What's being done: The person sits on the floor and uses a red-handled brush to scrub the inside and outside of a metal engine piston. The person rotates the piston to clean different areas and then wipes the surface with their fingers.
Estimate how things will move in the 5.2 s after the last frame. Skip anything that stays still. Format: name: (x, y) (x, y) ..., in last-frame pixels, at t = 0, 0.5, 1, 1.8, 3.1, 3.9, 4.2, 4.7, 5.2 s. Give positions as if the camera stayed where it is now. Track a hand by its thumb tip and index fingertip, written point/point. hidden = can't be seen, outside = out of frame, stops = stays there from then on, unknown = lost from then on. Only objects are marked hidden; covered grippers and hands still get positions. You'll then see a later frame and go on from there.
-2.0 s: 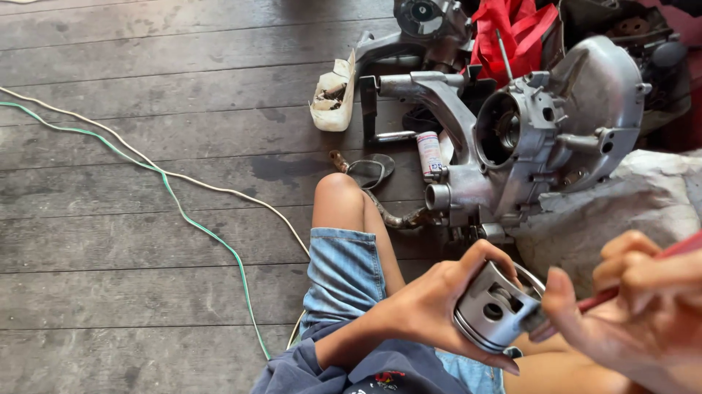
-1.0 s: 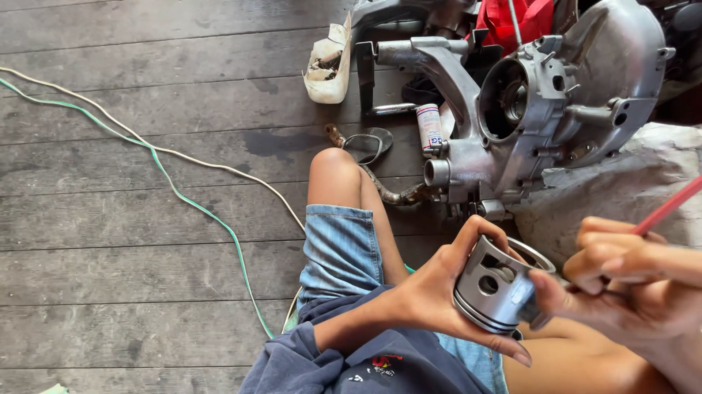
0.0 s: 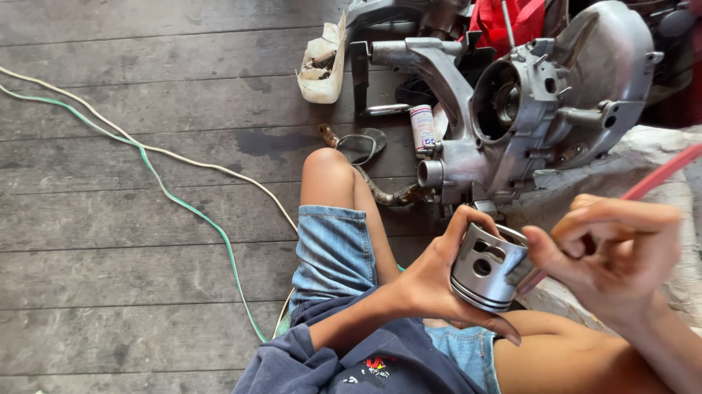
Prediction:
silver metal engine piston: (489, 267) (476, 259) (468, 255) (472, 265) (467, 276) (493, 277) (497, 282) (487, 268) (463, 254)
red-handled brush: (609, 214) (560, 230) (558, 211) (549, 231) (617, 234) (595, 253) (595, 252) (580, 236) (545, 224)
left hand: (505, 335)/(491, 236) (506, 307)/(486, 228) (492, 310)/(479, 229) (497, 322)/(483, 239) (481, 337)/(476, 246) (516, 332)/(499, 246) (521, 342)/(502, 250) (510, 319)/(493, 237) (491, 306)/(473, 224)
right hand: (523, 239)/(568, 261) (480, 261)/(513, 272) (490, 236)/(519, 196) (471, 273)/(498, 244) (579, 218)/(633, 242) (525, 252)/(596, 262) (552, 240)/(607, 238) (509, 267)/(553, 249) (477, 248)/(507, 259)

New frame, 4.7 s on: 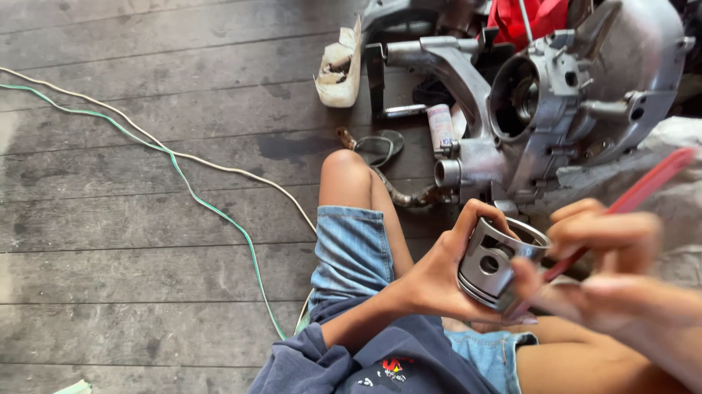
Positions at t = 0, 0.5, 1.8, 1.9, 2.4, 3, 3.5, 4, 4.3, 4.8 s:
silver metal engine piston: (498, 264) (474, 250) (450, 250) (452, 248) (475, 259) (480, 255) (494, 276) (481, 256) (458, 254) (476, 240)
red-handled brush: (598, 232) (559, 219) (562, 229) (564, 244) (574, 232) (595, 251) (576, 253) (580, 227) (543, 227) (576, 246)
left hand: (521, 315)/(504, 232) (502, 302)/(484, 220) (458, 311)/(458, 180) (465, 309)/(462, 181) (491, 322)/(500, 204) (490, 314)/(494, 195) (507, 330)/(520, 223) (494, 297)/(491, 213) (478, 289)/(477, 217) (493, 295)/(476, 187)
right hand: (522, 264)/(570, 245) (488, 244)/(519, 255) (539, 209)/(574, 231) (565, 220)/(570, 229) (506, 256)/(549, 273) (553, 260)/(519, 271) (549, 232)/(600, 255) (552, 200)/(597, 217) (461, 292)/(510, 269) (494, 307)/(555, 245)

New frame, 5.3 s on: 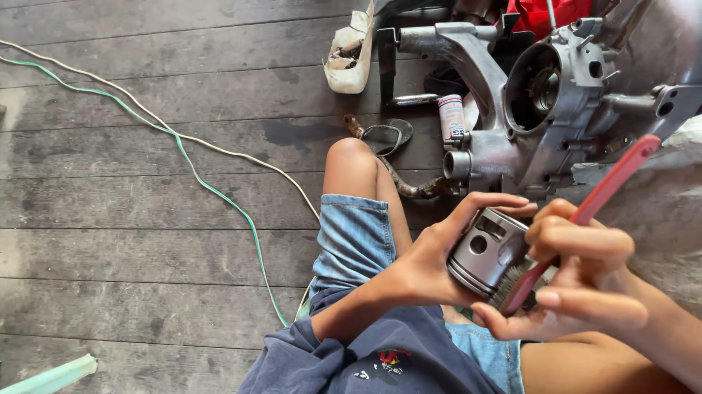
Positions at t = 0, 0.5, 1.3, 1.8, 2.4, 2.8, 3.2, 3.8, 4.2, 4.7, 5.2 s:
silver metal engine piston: (489, 252) (490, 270) (495, 260) (491, 263) (502, 289) (487, 264) (492, 259) (496, 255) (488, 251) (497, 252) (491, 232)
red-handled brush: (579, 220) (562, 244) (585, 218) (575, 251) (630, 229) (584, 194) (589, 211) (636, 231) (585, 219) (613, 212) (550, 190)
left hand: (513, 305)/(521, 204) (508, 320)/(528, 223) (511, 314)/(524, 226) (517, 298)/(525, 230) (520, 320)/(543, 247) (502, 315)/(511, 223) (510, 285)/(517, 218) (523, 311)/(512, 219) (513, 302)/(499, 215) (515, 297)/(503, 215) (523, 284)/(482, 212)
right hand: (478, 312)/(551, 285) (481, 338)/(520, 285) (496, 301)/(538, 240) (507, 270)/(508, 275) (525, 258)/(553, 280) (518, 232)/(578, 247) (505, 254)/(518, 208) (553, 201)/(674, 219) (539, 206)/(642, 181) (577, 197)/(608, 214) (523, 177)/(583, 142)

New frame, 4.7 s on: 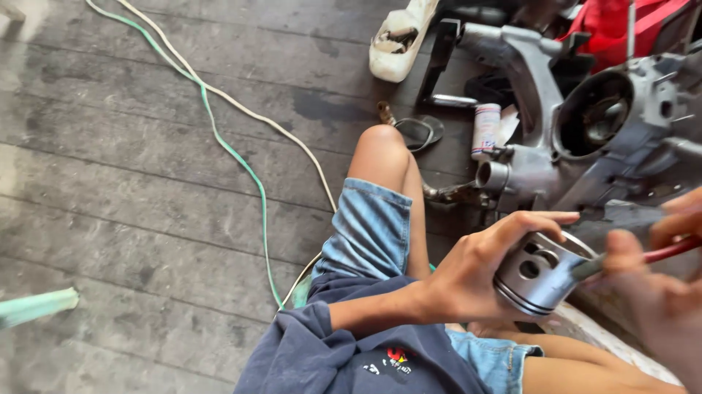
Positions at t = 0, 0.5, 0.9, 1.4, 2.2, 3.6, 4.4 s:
silver metal engine piston: (542, 273) (541, 252) (555, 257) (551, 255) (563, 263) (564, 273) (521, 261)
red-handled brush: (653, 256) (613, 223) (687, 261) (666, 238) (662, 244) (589, 238) (574, 246)
left hand: (553, 321)/(555, 237) (568, 310)/(533, 230) (558, 346)/(553, 231) (571, 324)/(564, 217) (557, 334)/(575, 199) (537, 328)/(574, 210) (519, 310)/(547, 219)
right hand: (619, 234)/(647, 256) (585, 204)/(664, 182) (606, 219)/outside (581, 203)/outside (686, 221)/outside (595, 247)/(607, 206) (589, 267)/(581, 237)

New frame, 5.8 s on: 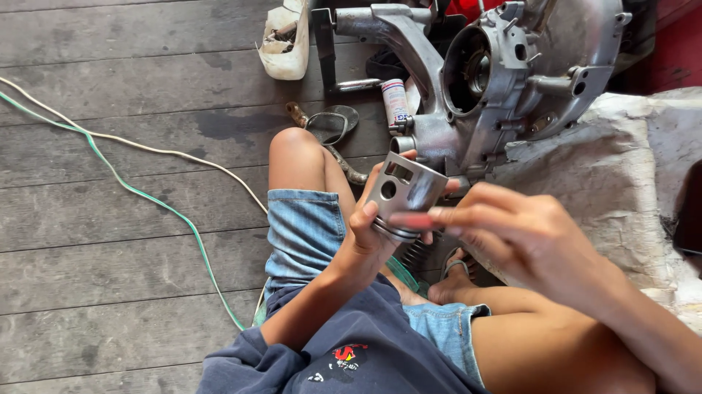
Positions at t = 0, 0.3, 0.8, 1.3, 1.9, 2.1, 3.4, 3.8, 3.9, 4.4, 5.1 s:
silver metal engine piston: (405, 197) (415, 182) (411, 188) (421, 178) (410, 187) (426, 175) (500, 247) (513, 241) (505, 248) (499, 231) (485, 231)
red-handled brush: (430, 221) (414, 210) (453, 178) (458, 172) (465, 196) (448, 234) (535, 292) (538, 300) (562, 264) (569, 256) (509, 276)
left hand: (379, 203)/(416, 159) (380, 177)/(426, 161) (385, 197)/(385, 119) (405, 186)/(431, 130) (379, 224)/(418, 134) (395, 227)/(431, 123) (477, 336)/(503, 175) (490, 347)/(514, 170) (488, 351)/(518, 179) (494, 332)/(512, 167) (490, 329)/(493, 164)
right hand: (464, 231)/(440, 216) (464, 213)/(434, 197) (487, 206)/(467, 187) (499, 206)/(479, 184) (500, 215)/(470, 191) (501, 240)/(466, 217) (580, 293)/(567, 266) (568, 299)/(568, 261) (586, 270)/(564, 251) (586, 261)/(542, 261) (566, 282)/(523, 256)

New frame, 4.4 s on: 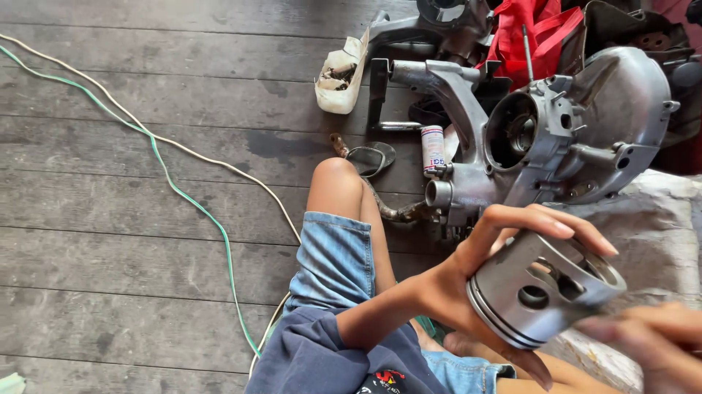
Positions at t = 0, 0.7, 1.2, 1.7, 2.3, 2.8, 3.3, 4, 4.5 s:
silver metal engine piston: (542, 287) (529, 284) (531, 279) (535, 267) (547, 287) (517, 308) (514, 301) (515, 289) (535, 304)
red-handled brush: (597, 326) (538, 335) (597, 286) (511, 318) (519, 337) (547, 336) (567, 303) (571, 310) (566, 355)
left hand: (528, 383)/(560, 231) (525, 378)/(544, 226) (525, 352)/(540, 219) (539, 352)/(544, 210) (548, 367)/(558, 226) outside/(528, 255) outside/(519, 253) (519, 385)/(519, 241) (541, 392)/(550, 261)
right hand: (615, 334)/(569, 326) (596, 350)/(553, 316) (609, 326)/(598, 297) (553, 327)/(558, 309) (563, 346)/(551, 328) (597, 357)/(574, 334) (607, 335)/(586, 306) (628, 326)/(562, 314) (594, 353)/(571, 349)

